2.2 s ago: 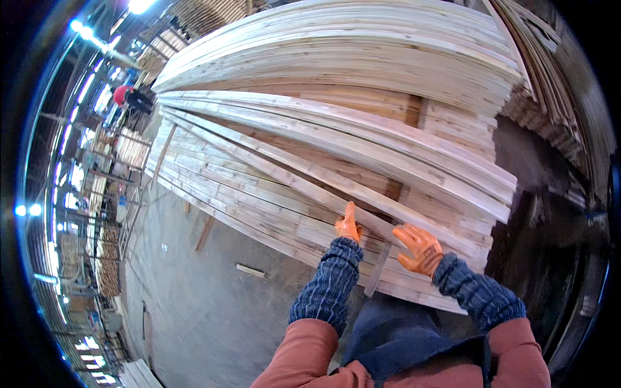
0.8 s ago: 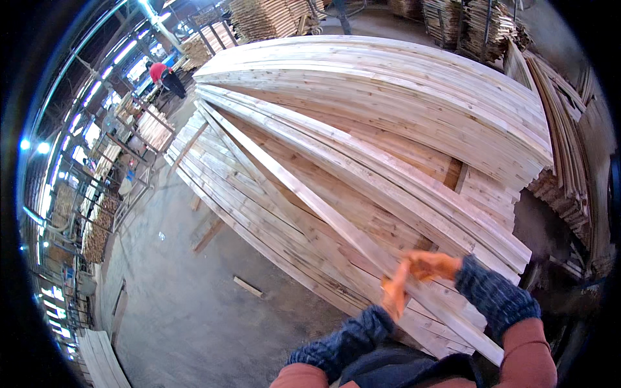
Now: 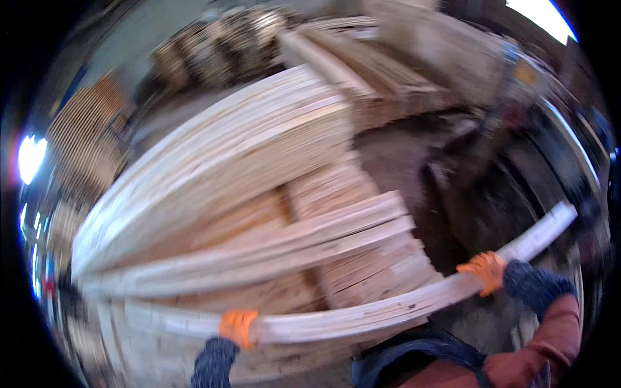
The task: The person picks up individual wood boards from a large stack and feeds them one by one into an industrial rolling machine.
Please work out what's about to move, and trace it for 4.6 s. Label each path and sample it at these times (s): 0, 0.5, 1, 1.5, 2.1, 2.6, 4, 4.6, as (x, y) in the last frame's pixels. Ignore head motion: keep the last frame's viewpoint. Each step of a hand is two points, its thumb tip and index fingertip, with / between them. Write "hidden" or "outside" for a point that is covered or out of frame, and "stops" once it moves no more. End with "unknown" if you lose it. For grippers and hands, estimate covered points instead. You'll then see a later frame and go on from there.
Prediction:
bundle of pale wood slats: (340, 322) (518, 271) (540, 262) (539, 257) (484, 319) (476, 325) (508, 244) (508, 244)
bundle of pale wood slats: (222, 271) (222, 271) (222, 271) (222, 271) (222, 271) (222, 271) (219, 292) (236, 305)
left hand: (259, 341)/(257, 317) (312, 333)/(311, 306) (409, 313)/(411, 294) (349, 352)/(334, 321) (384, 356)/(370, 325) (393, 338)/(377, 319) (237, 278)/(247, 277) (228, 316)/(241, 299)
right hand: (481, 295)/(460, 270) (512, 259)/(503, 232) (456, 297)/(442, 279) (499, 257)/(492, 232) (465, 302)/(449, 281) (407, 290)/(393, 270) (407, 239)/(403, 226) (402, 263)/(393, 253)

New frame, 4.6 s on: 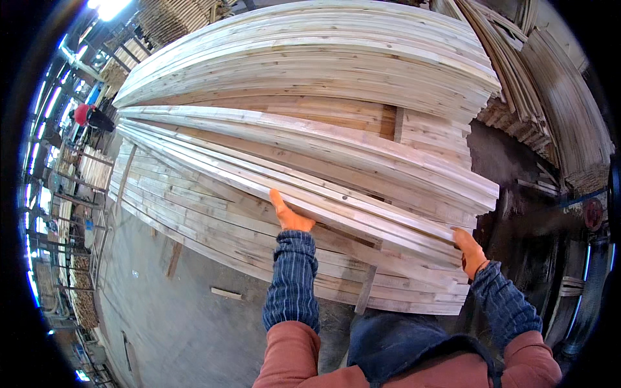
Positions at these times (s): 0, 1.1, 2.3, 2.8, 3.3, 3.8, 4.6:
bundle of pale wood slats: (286, 184) (219, 204) (462, 305) (479, 303) (451, 314) (469, 323) (519, 315)
left hand: (270, 191)/(291, 182) (326, 264)/(340, 248) (287, 261)/(251, 241) (361, 291)/(352, 275) (429, 339)/(431, 315) (396, 325)/(409, 296) (401, 299)/(409, 277)
right hand: (456, 247)/(454, 232) (249, 257)/(246, 204) (522, 316)/(522, 297) (505, 314)/(506, 292) (510, 316)/(512, 295) (517, 319)/(522, 293) (525, 299)/(527, 287)

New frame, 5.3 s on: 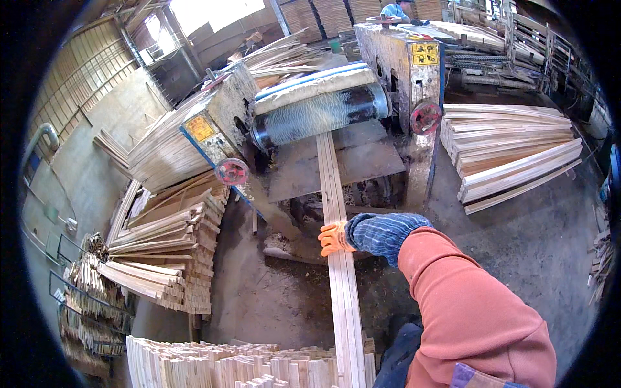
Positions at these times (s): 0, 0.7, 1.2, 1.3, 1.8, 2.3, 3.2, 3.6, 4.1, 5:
bundle of pale wood slats: (343, 281) (332, 287) (324, 291) (314, 313) (290, 298) (290, 298) hidden hidden hidden hidden
bundle of pale wood slats: outside outside outside outside outside outside outside hidden hidden (351, 365)
left hand: outside outside (353, 377)/(322, 381) outside outside outside outside outside outside outside
right hand: (334, 248)/(323, 253) (341, 275)/(309, 271) (346, 358)/(317, 375) (346, 345)/(317, 358) (323, 338)/(294, 334) (247, 365)/(251, 352) (267, 366)/(270, 360) outside outside (366, 290)/(329, 306)

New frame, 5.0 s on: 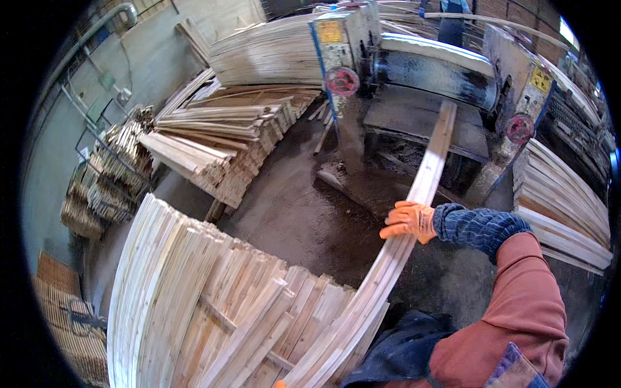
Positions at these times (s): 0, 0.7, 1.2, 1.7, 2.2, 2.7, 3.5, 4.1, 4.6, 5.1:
bundle of pale wood slats: (364, 306) (396, 261) (396, 238) (409, 215) (408, 218) (416, 199) (405, 173) (409, 129) (409, 129) hidden
bundle of pale wood slats: (239, 381) (239, 381) (239, 381) (239, 381) (239, 381) (239, 381) (239, 381) (239, 381) outside outside
left hand: outside/(282, 385) (361, 356)/(337, 345) (372, 331)/(348, 316) (374, 325)/(351, 309) (377, 325)/(351, 308) (379, 321)/(352, 305) (350, 362)/(325, 367) (303, 377)/(288, 385) (252, 380)/(265, 382) (260, 371)/(267, 384)
right hand: (416, 237)/(382, 234) (408, 253)/(374, 256) (380, 285)/(353, 282) (401, 243)/(374, 232) (392, 276)/(359, 273) (401, 230)/(382, 223) (395, 229)/(370, 222) (305, 290)/(304, 272) (330, 290)/(315, 281) (320, 288)/(322, 285)

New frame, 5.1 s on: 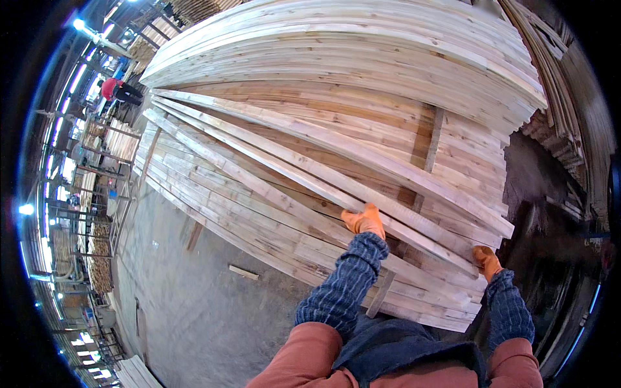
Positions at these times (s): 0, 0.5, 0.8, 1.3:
bundle of pale wood slats: (306, 175) (290, 168) (295, 170) (283, 176)
left hand: (368, 204)/(344, 210) (366, 208)/(372, 214) (354, 216)/(365, 220) (384, 221)/(362, 220)
right hand: (473, 255)/(471, 253) (432, 247)/(433, 230) (440, 244)/(452, 221) (381, 240)/(381, 206)

